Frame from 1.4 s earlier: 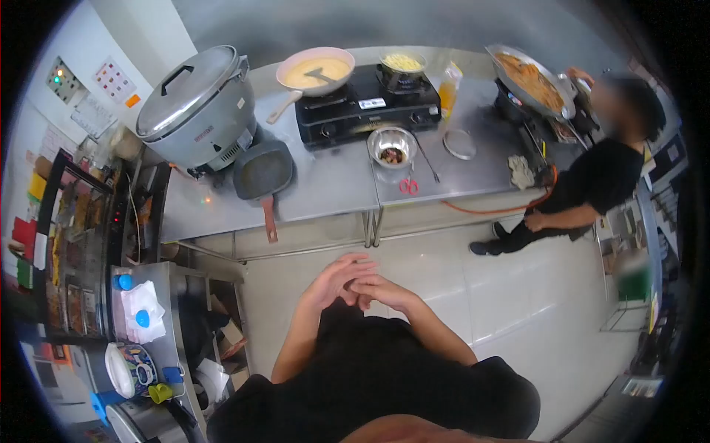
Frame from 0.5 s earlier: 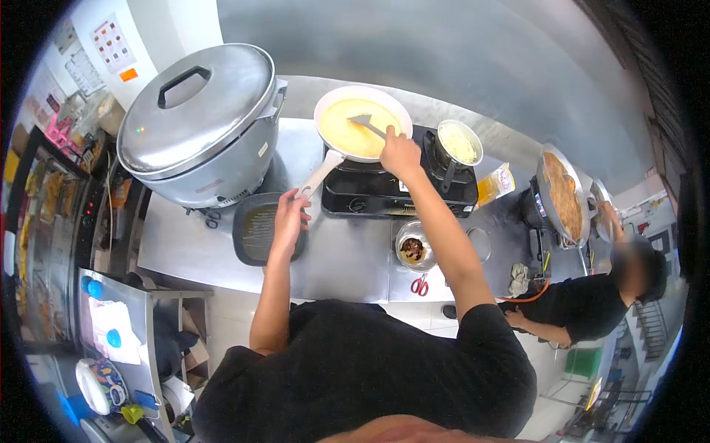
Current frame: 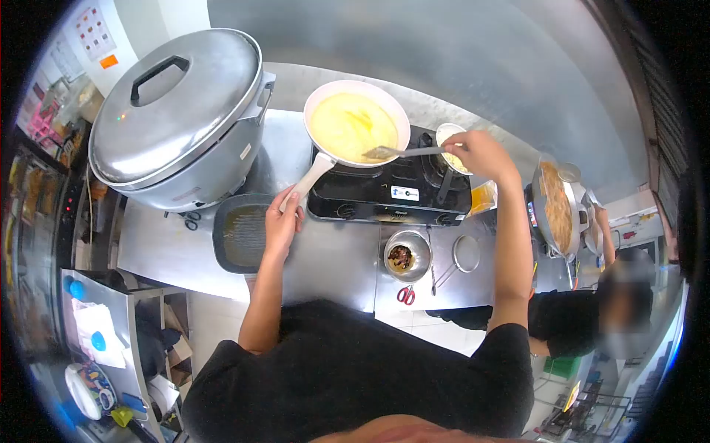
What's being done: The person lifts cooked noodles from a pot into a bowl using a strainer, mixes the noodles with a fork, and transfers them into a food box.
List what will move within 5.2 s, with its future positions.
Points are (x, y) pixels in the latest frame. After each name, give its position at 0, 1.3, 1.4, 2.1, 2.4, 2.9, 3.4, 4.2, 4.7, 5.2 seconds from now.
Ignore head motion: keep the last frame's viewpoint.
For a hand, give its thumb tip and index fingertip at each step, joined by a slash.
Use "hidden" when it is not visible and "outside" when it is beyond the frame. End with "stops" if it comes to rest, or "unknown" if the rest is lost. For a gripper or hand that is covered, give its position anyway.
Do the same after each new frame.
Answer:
grey slotted spatula: (408, 152) (392, 116) (398, 119) (410, 122) (378, 105) (351, 134) (393, 163) (369, 126) (371, 156) (420, 143)
right hand: (452, 149)/(449, 147) (413, 122)/(412, 124) (420, 126)/(420, 129) (427, 118)/(434, 122) (394, 105)/(398, 104) (383, 131)/(380, 126) (425, 163)/(418, 157) (385, 137)/(384, 130) (398, 167)/(391, 157) (452, 153)/(449, 141)

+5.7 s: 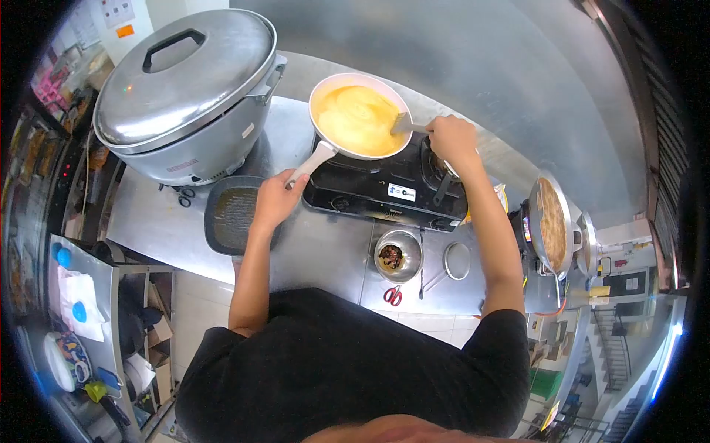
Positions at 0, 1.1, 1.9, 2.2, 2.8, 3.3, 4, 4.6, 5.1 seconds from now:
grey slotted spatula: (413, 126) (392, 125) (374, 147) stops
long twisted metal fork-spoon: (422, 266) (422, 266) (422, 266) (422, 266) (422, 266) (422, 266) (422, 266) (432, 267) (502, 208)
left hand: (306, 177)/(298, 175) (310, 180)/(304, 177) (318, 195)/(310, 191) (303, 209)/(285, 191) (294, 440)/outside outside (416, 270)/(415, 277) (378, 252)/(378, 260) (376, 246)/(372, 255)
right hand: (438, 133)/(435, 132) (426, 149)/(427, 141) (381, 177)/(396, 164) (387, 209)/(399, 193) (355, 317)/(355, 313) (350, 327)/(350, 326) (463, 269)/(462, 270) (432, 273)/(433, 272) (508, 230)/(505, 227)

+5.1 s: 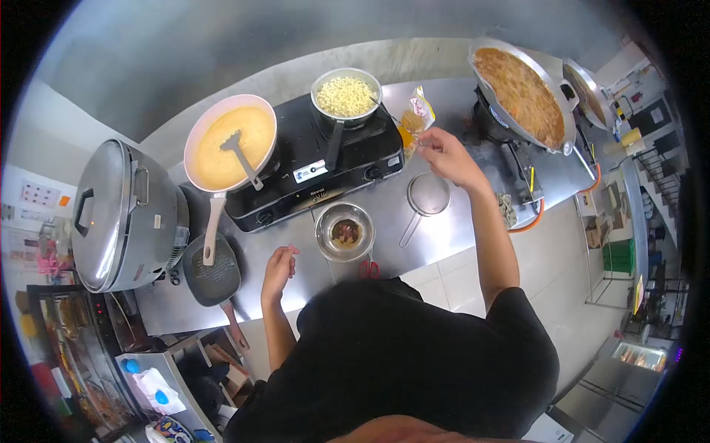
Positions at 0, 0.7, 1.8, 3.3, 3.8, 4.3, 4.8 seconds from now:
long twisted metal fork-spoon: (402, 125) (369, 91) (350, 100) (381, 88) (389, 82) (358, 105) (422, 128)
left hand: (291, 246)/(298, 254) (288, 269)/(295, 278) (286, 267)/(294, 276) (280, 263)/(291, 276) (284, 263)/(291, 273) (284, 263)/(292, 273) (276, 249)/(282, 263)
right hand: (422, 147)/(419, 144) (380, 90)/(380, 91) (368, 102)/(367, 103) (387, 93)/(390, 93) (399, 84)/(404, 84) (368, 103)/(371, 103) (428, 134)/(415, 129)

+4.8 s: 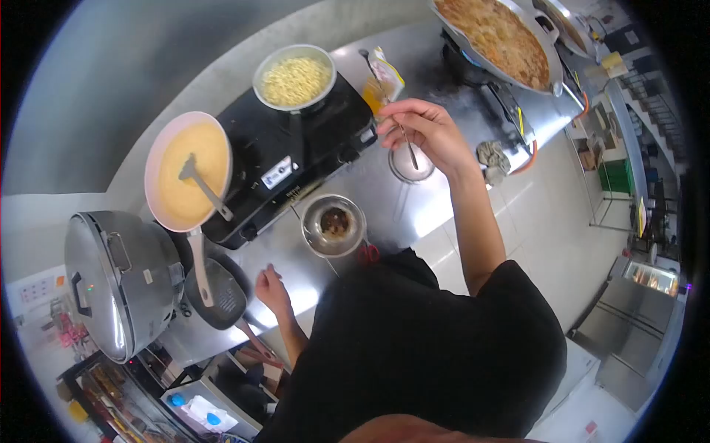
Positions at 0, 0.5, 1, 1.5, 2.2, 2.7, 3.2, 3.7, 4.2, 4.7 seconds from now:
long twisted metal fork-spoon: (390, 110) (490, 157) (517, 164) (508, 171) (455, 122) (361, 43) (321, 63) (306, 59) (310, 59) (336, 61)
wire mesh strainer: (412, 159) (412, 159) (412, 159) (413, 160) (327, 181) (232, 113) (267, 65) (274, 63) (278, 65) (283, 72)
left hand: (268, 266)/(278, 278) (353, 153)/(368, 157) (366, 158)/(353, 156) (421, 197)/(407, 187) (342, 248)/(356, 241) (236, 165)/(244, 164) (248, 105)/(248, 101) (247, 98)/(249, 86) (250, 101)/(250, 86) (264, 109)/(262, 100)
right hand: (400, 118)/(383, 114) (487, 161)/(485, 155) (518, 155)/(511, 157) (509, 159)/(501, 161) (462, 128)/(453, 121) (351, 48)/(345, 45) (329, 64)/(328, 64) (313, 61)/(313, 61) (317, 59)/(317, 59) (347, 55)/(347, 58)

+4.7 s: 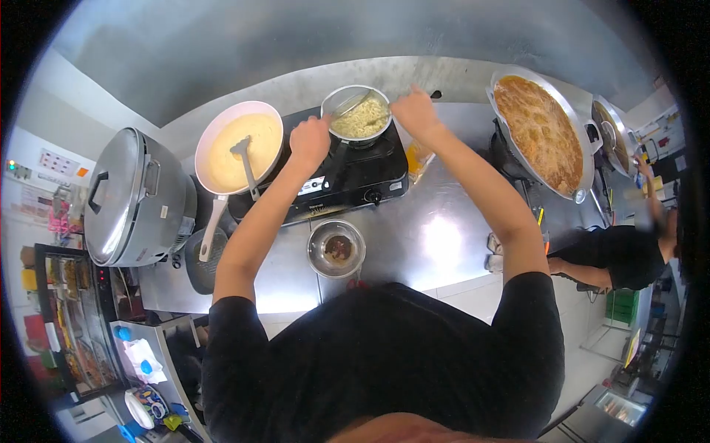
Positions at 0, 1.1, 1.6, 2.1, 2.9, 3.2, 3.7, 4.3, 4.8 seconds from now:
long twisted metal fork-spoon: (393, 113) (383, 105) (387, 97) (387, 101) (387, 102) (369, 95) (360, 79) (404, 91) (393, 83)
wire mesh strainer: (349, 105) (351, 107) (350, 111) (347, 110) (350, 110) (345, 115) (333, 104) (333, 90) (331, 81)
cooked yellow noodles: (362, 117) (361, 119) (363, 119) (361, 119) (360, 120) (360, 120) (352, 104) (350, 93) (349, 87)
left hand: (322, 128)/(324, 120) (329, 123)/(328, 126) (332, 129)/(334, 137) (333, 133)/(333, 133) (336, 132)/(325, 122) (337, 131)/(321, 126) (321, 122)/(319, 129) (310, 110)/(305, 116) (310, 103)/(303, 104)
right hand: (403, 111)/(402, 114) (388, 107)/(389, 109) (390, 96)/(392, 99) (388, 104)/(388, 104) (395, 106)/(393, 105) (369, 97)/(368, 97) (365, 77)/(363, 76) (404, 94)/(403, 91) (392, 85)/(390, 84)

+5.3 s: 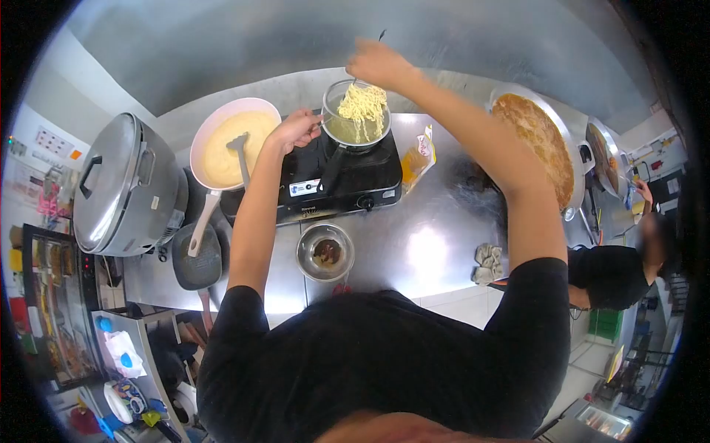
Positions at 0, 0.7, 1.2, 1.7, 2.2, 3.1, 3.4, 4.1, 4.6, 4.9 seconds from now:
long twisted metal fork-spoon: (364, 64) (422, 78) (392, 92) (367, 57) (428, 41) (455, 211) (469, 229) (469, 241) (454, 248) (441, 253)
wire mesh strainer: (351, 99) (338, 89) (340, 83) (348, 94) (347, 96) (359, 105) (358, 108) (356, 102) (325, 184) (315, 263)
cooked yellow noodles: (363, 104) (349, 92) (349, 86) (357, 99) (357, 98) (364, 105) (363, 107) (357, 99) (326, 184) (317, 263)
left hand: (323, 116)/(316, 125) (310, 108)/(306, 116) (313, 101)/(306, 109) (321, 113)/(313, 121) (321, 115)/(318, 123) (340, 132)/(339, 138) (339, 132)/(340, 144) (338, 127)/(339, 137) (293, 230)/(286, 237) (292, 307)/(284, 312)
right hand: (360, 69)/(359, 69) (426, 75)/(425, 73) (390, 93)/(388, 90) (371, 52)/(368, 52) (426, 40)/(427, 36) (453, 217)/(455, 212) (469, 234)/(469, 229) (469, 247)/(468, 243) (452, 257)/(452, 253) (440, 261)/(441, 258)

